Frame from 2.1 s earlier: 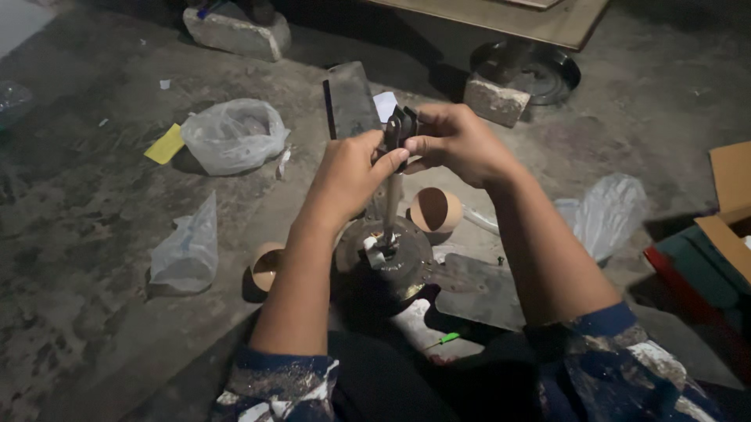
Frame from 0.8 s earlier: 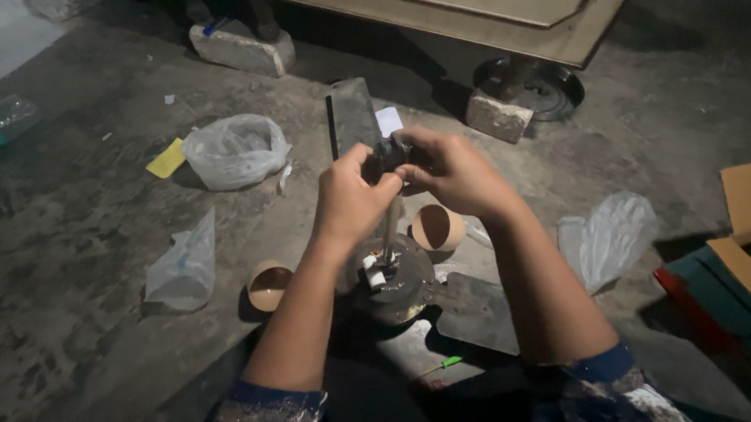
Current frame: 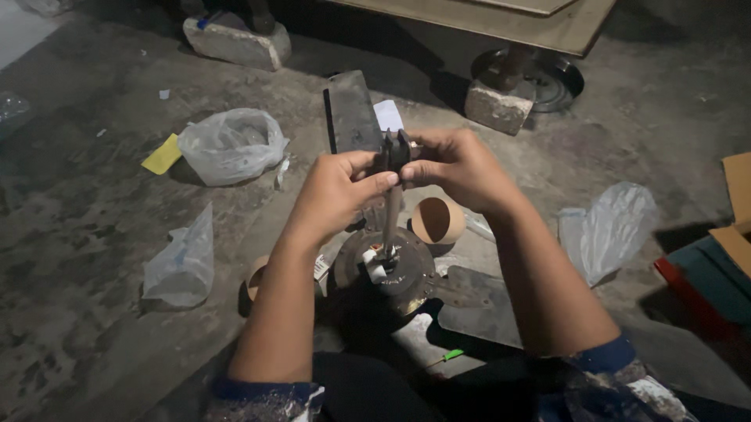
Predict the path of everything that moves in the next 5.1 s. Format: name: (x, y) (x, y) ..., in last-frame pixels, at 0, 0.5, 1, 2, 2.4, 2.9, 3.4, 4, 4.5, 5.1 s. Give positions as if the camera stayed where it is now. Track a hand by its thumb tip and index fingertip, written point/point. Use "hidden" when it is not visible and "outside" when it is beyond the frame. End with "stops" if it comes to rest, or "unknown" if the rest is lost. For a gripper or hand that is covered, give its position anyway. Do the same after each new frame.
ceiling fan with downrod: (388, 258) (380, 261) (344, 258) (363, 263) (387, 255) (377, 261) stops
black shackle clamp with rubber roller: (395, 150) (400, 160) (411, 150) (415, 145) (417, 112) hidden hidden hidden hidden hidden
metal bolt: (501, 273) (501, 273) (501, 273) (501, 273) (501, 273) (501, 273) (501, 273) (501, 273) (498, 266) (495, 258)
left hand: (392, 179)/(398, 169) (395, 201)/(393, 158) (407, 177)/(404, 166) (410, 177)/(398, 149) (379, 231)/(365, 213) (332, 360)/(327, 345) (342, 355)/(339, 345) (371, 326)/(362, 318) (332, 319)/(333, 319) (341, 345)/(338, 338)
right hand: (403, 175)/(389, 145) (415, 173)/(403, 151) (431, 155)/(421, 131) (432, 159)/(426, 112) (464, 208)/(457, 176) (424, 318)/(414, 303) (411, 332)/(403, 323) (501, 288)/(518, 274) (494, 280)/(502, 275) (496, 252)/(502, 247)

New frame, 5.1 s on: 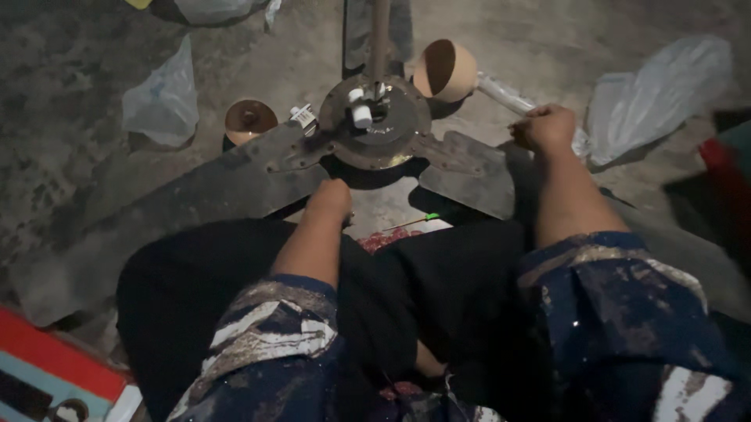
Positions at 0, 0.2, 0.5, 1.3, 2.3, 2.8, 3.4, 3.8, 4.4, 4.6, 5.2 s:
metal bolt: (516, 124) (512, 114) (510, 108) (505, 107) (481, 76) (469, 19) outside outside outside outside outside
left hand: (344, 204)/(341, 198) (337, 217)/(329, 204) (334, 183)/(331, 185) (336, 186)/(338, 190) (338, 140)/(340, 160) outside/(333, 6) outside outside outside outside outside
right hand: (520, 123)/(529, 117) (517, 111)/(525, 102) (518, 110)/(522, 97) (511, 105)/(513, 96) (485, 84)/(484, 71) (483, 25)/(473, 21) outside outside outside outside outside

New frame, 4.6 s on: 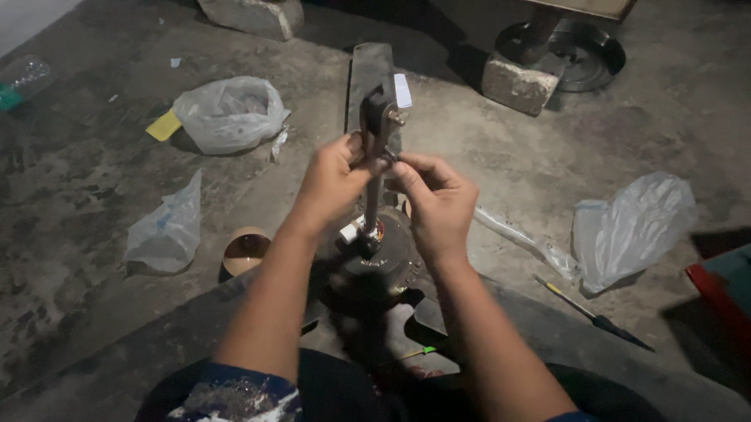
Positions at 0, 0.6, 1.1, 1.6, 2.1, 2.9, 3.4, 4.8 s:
ceiling fan with downrod: (371, 244) (370, 240) (373, 234) (372, 238) (378, 237) (365, 238) (365, 238) (366, 221)
black shackle clamp with rubber roller: (379, 115) (385, 117) (398, 117) (394, 117) (393, 118) (393, 89) (393, 89) (390, 104)
metal bolt: (391, 156) (388, 154) hidden hidden hidden (382, 119) stops
left hand: (387, 162)/(389, 148) (394, 159)/(396, 141) (394, 156)/(392, 143) (388, 154)/(377, 137) (399, 160)/(386, 141) (350, 154)/(447, 192) (378, 169)/(432, 183) (380, 135)/(388, 121)
right hand: (399, 166)/(397, 159) (401, 155)/(407, 152) (418, 148)/(418, 139) (397, 147)/(386, 130) (408, 153)/(403, 144) (432, 230)/(413, 209) (440, 197)/(437, 190) (415, 137)/(417, 137)

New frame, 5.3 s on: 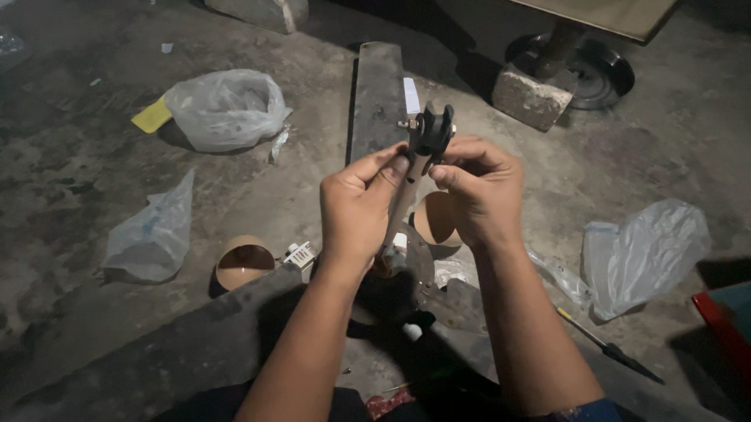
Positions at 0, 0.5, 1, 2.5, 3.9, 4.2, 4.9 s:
ceiling fan with downrod: (387, 258) (384, 266) (384, 266) (395, 262) (402, 265) (402, 265) (395, 282)
black shackle clamp with rubber roller: (432, 131) (421, 120) (421, 120) (422, 125) (433, 132) (439, 128) (426, 131)
metal bolt: (419, 147) (419, 147) (419, 147) hidden hidden hidden (430, 165)
small metal washer: hidden (381, 212) (400, 214) (424, 161) (434, 163) hidden hidden
left hand: (405, 161)/(410, 145) (337, 172)/(378, 166) (351, 153)/(411, 149) (404, 171)/(394, 133) (420, 175)/(408, 136) (422, 178)/(410, 140) (415, 181)/(398, 140)
right hand: (435, 172)/(445, 157) (472, 164)/(472, 150) (410, 212)/(405, 203) (433, 163)/(432, 153) (436, 164)/(435, 150) (437, 154)/(439, 160) (558, 260)/(565, 257)

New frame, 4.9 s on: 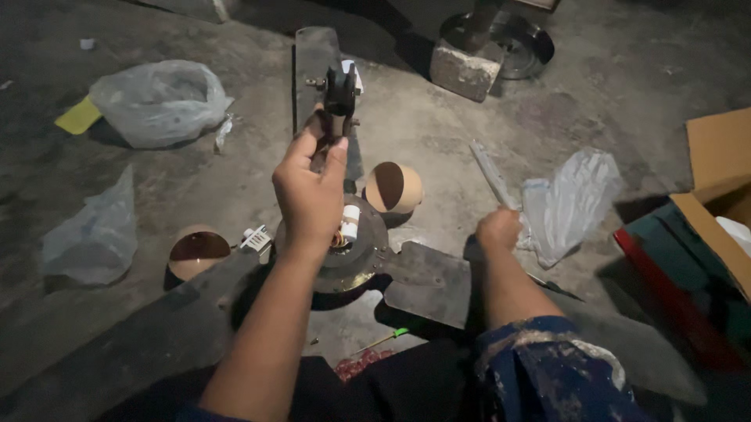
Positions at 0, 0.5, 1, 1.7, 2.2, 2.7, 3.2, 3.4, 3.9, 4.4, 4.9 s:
ceiling fan with downrod: (338, 238) (336, 234) (329, 222) (333, 218) (335, 216) (334, 214) (331, 215) stops
black shackle clamp with rubber roller: (340, 93) (342, 91) (340, 93) (345, 93) (350, 95) (350, 92) (347, 94) (355, 97) (347, 95) (341, 94) (339, 96)
left hand: (342, 143)/(323, 108) (341, 140)/(329, 109) (339, 138)/(325, 107) (341, 142)/(326, 107) (344, 142)/(331, 114) (343, 139)/(331, 112) (328, 122)/(334, 111) (335, 128)/(337, 113) (328, 128)/(330, 112) stops
right hand: (495, 218)/(501, 215) (472, 191)/(473, 184) (368, 128)/(368, 114) (365, 126)/(363, 111) (369, 127)/(367, 110) (368, 122)/(364, 114) (364, 128)/(360, 115) (371, 116)/(364, 130) (369, 126)/(361, 128) (369, 150)/(358, 122) (366, 143)/(356, 123)

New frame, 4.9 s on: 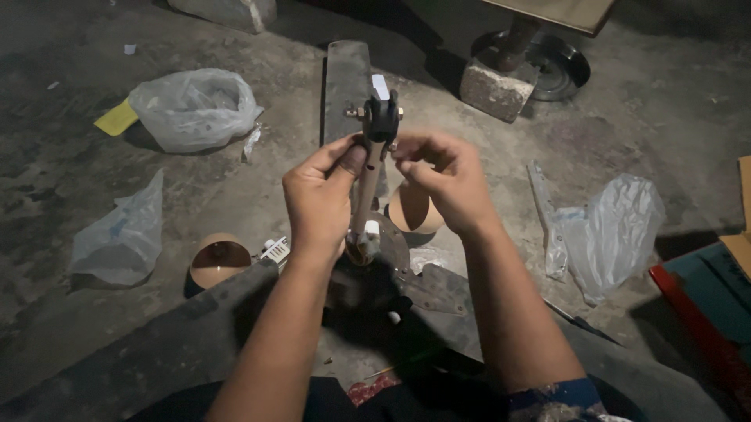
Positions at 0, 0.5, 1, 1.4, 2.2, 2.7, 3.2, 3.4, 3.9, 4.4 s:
left hand: (363, 149)/(366, 134) (367, 153)/(369, 135) (369, 155)/(371, 140) (366, 153)/(369, 137) (357, 153)/(358, 143) (369, 154)/(368, 144) (372, 157)/(370, 150) (373, 155)/(370, 149) (361, 236)/(336, 196) (322, 326)/(324, 321)
right hand: (405, 169)/(396, 148) (399, 148)/(395, 150) (407, 139)/(393, 159) (390, 156)/(389, 134) (394, 153)/(391, 155) (399, 140)/(386, 133) (412, 140)/(397, 140) (407, 135)/(392, 127) (452, 242)/(445, 229) (400, 369)/(404, 361)

